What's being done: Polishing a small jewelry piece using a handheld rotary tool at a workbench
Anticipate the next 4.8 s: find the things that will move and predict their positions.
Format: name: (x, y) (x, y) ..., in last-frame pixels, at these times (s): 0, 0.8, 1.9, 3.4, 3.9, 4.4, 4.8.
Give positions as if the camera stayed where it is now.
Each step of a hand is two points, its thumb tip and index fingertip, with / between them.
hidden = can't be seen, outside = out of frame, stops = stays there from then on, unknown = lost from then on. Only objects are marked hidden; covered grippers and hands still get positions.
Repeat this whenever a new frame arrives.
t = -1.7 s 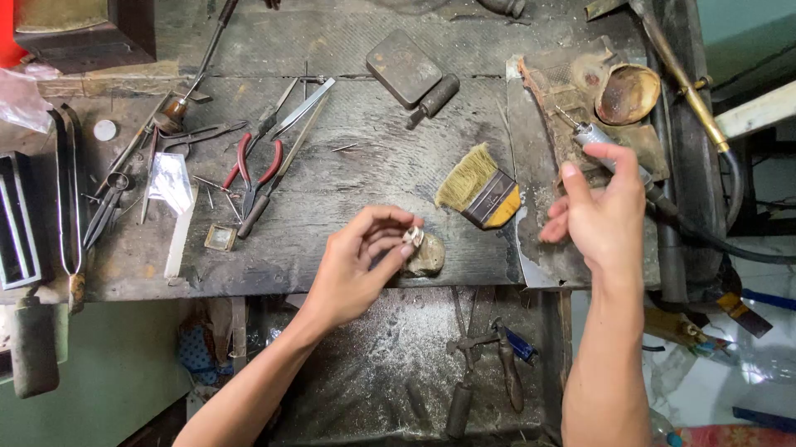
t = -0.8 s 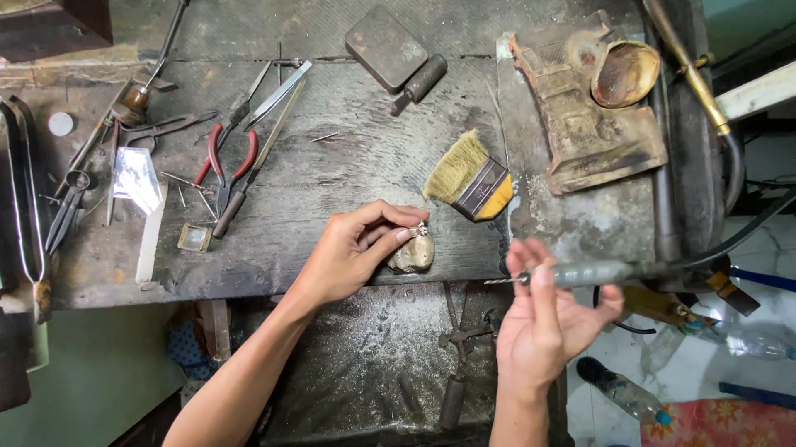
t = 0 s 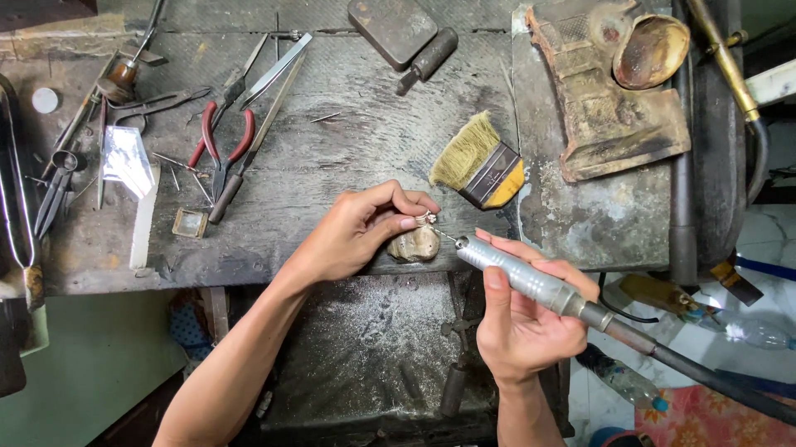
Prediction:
silver rotary tool handpiece: (522, 277) (515, 270) (515, 263) (527, 270) (520, 257) stops
left hand: (415, 218)/(409, 223) (416, 219)/(406, 224) (414, 219)/(407, 224) (418, 217)/(423, 208) (416, 220)/(406, 225) stops
right hand: (493, 270)/(539, 268) (487, 262)/(532, 260) (475, 249)/(510, 242) (501, 268)/(542, 257) (493, 252)/(532, 244) (480, 240)/(509, 227) (478, 244)/(512, 232)

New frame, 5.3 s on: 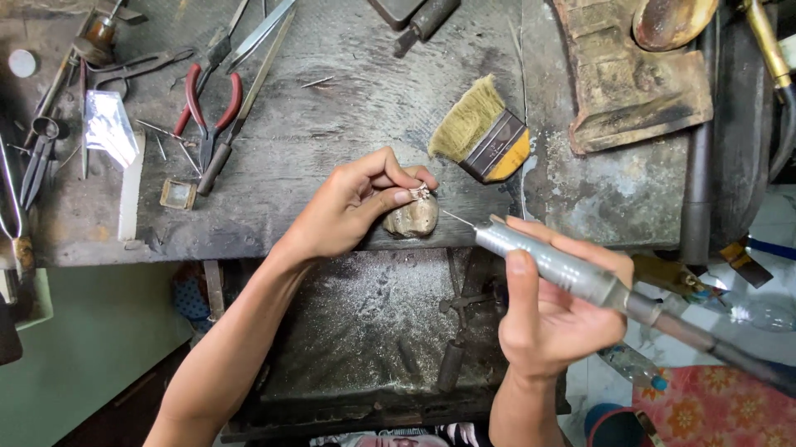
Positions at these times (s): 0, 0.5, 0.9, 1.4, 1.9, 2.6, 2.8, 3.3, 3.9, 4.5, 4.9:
silver rotary tool handpiece: (550, 262) (528, 257) (517, 243) (513, 239) (515, 233) (511, 235) (551, 249) (531, 248) (517, 241) stops
left hand: (410, 192)/(402, 195) (413, 192)/(418, 182) (412, 194)/(401, 199) (411, 194)/(400, 201) (411, 195)/(398, 200) (412, 195)/(397, 201) (410, 191)/(401, 198) (411, 189)/(411, 189) (412, 191)/(410, 189) (414, 191)/(411, 189) (416, 195)/(407, 193)
right hand: (516, 254)/(558, 242) (503, 255)/(541, 244) (488, 237)/(529, 229) (475, 226)/(511, 215) (469, 223)/(505, 210) (464, 222)/(498, 207) (508, 231)/(558, 221) (506, 242)/(555, 246) (490, 236)/(539, 237) (493, 235)/(542, 235) (485, 231)/(538, 233)

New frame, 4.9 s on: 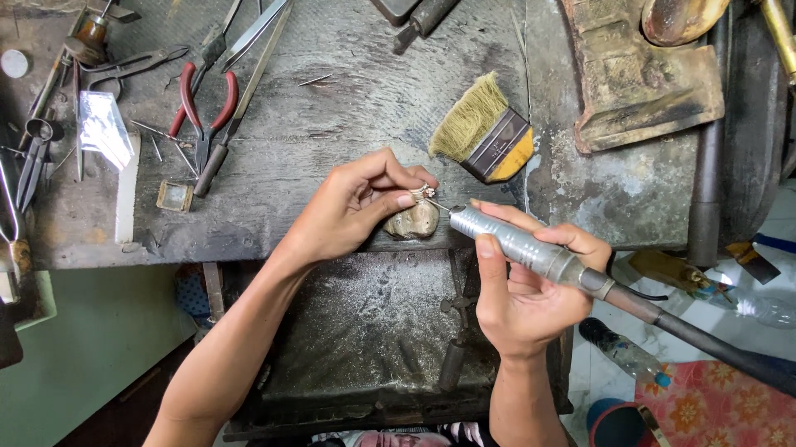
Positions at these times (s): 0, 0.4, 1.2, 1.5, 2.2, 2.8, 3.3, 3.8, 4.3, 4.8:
small silver ring: (423, 194) (423, 194) (420, 192) (413, 183) (403, 173) (402, 177) (416, 189) (422, 190) stops
silver rotary tool handpiece: (519, 245) (517, 238) (567, 262) (572, 258) (573, 255) (569, 247) (531, 242) (519, 242) stops
left hand: (415, 197)/(406, 195) (413, 196)/(398, 204) (411, 194)/(408, 181) (406, 195)/(416, 165) (394, 179)/(406, 160) (405, 197)/(392, 142) (410, 194)/(420, 177) (411, 194)/(422, 178) (411, 194)/(409, 199) (412, 194)/(412, 198)
right hand: (486, 237)/(540, 239) (469, 227)/(514, 216) (534, 249)/(580, 246) (544, 247)/(596, 247) (549, 249)/(602, 247) (553, 245)/(633, 227) (519, 247)/(567, 239) (504, 247)/(547, 246) stops

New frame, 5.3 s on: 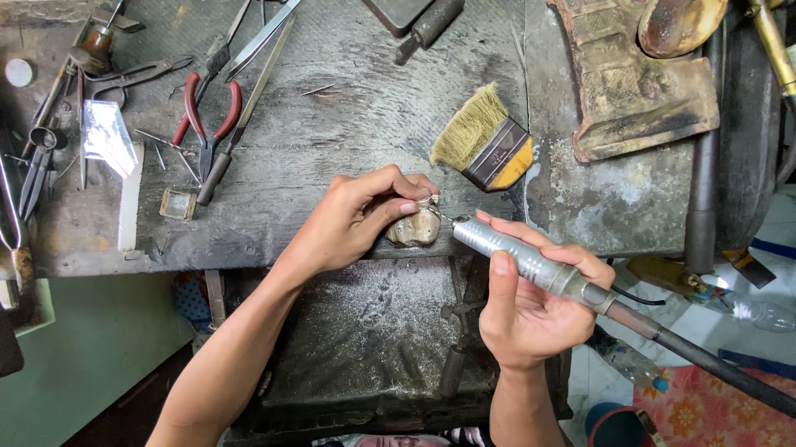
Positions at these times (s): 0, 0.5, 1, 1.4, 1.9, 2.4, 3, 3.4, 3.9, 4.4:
silver rotary tool handpiece: (519, 255) (516, 256) (511, 256) (534, 272) (523, 260) (521, 249) (528, 264) (522, 259) stops
right hand: (502, 255)/(546, 256) (493, 253)/(537, 251) (483, 246)/(521, 239) (515, 261)/(555, 265) (499, 250)/(538, 252) (486, 238)/(522, 229) (503, 249)/(544, 250) (495, 245)/(535, 245) stops

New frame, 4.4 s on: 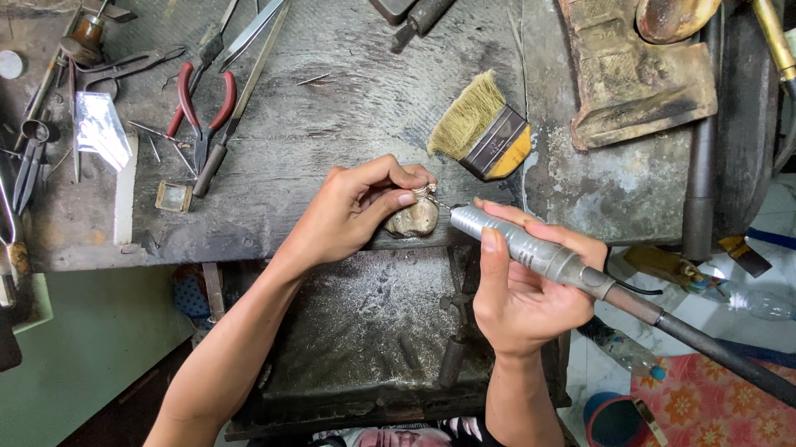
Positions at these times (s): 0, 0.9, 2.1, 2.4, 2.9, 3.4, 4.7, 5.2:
silver rotary tool handpiece: (517, 245) (512, 245) (510, 245) (513, 247) (528, 259) (510, 253) (536, 272) (561, 269)
left hand: (414, 196)/(408, 196) (413, 195)/(403, 200) (413, 195)/(405, 198) (415, 195)/(404, 198) (413, 193)/(404, 198) (414, 197)/(409, 198) (412, 192)/(399, 198) (411, 190)/(419, 178)
right hand: (493, 230)/(531, 231) (476, 227)/(515, 224) (474, 229)/(513, 225) (479, 230)/(518, 228) (500, 250)/(541, 245) (481, 239)/(523, 240) (505, 254)/(547, 253) (534, 254)/(579, 253)

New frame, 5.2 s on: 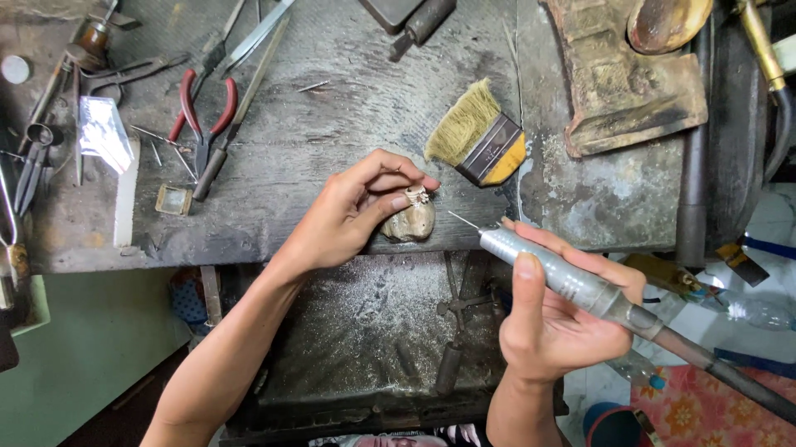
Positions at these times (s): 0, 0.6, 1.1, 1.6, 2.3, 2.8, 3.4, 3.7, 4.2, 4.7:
small silver ring: (417, 195) (372, 178) (372, 178) (372, 178) (372, 178) (372, 178) (404, 187) (418, 191) (420, 195) (423, 196)
silver rotary tool handpiece: (555, 272) (577, 289) (563, 285) (558, 281) (482, 303) (510, 289) (566, 279) (561, 268) (520, 253) (510, 253)
white wax bar: (126, 194) (126, 194) (126, 194) (102, 157) (351, 288) (159, 146) (96, 148) stops
left hand: (409, 194)/(417, 182) (373, 246)/(368, 225) (293, 213)/(278, 175) (110, 191)/(68, 179) (352, 291)/(326, 281) (174, 173)/(148, 158) (373, 207)/(391, 176) (410, 195)/(423, 179) (408, 196)/(415, 194) (411, 199)/(411, 199)
right hand: (528, 257)/(573, 256) (554, 273)/(597, 277) (546, 275)/(583, 271) (538, 273)/(575, 268) (461, 306)/(497, 289) (494, 289)/(529, 274) (549, 275)/(595, 266) (541, 266)/(588, 259) (497, 250)/(543, 251) (489, 251)/(533, 255)

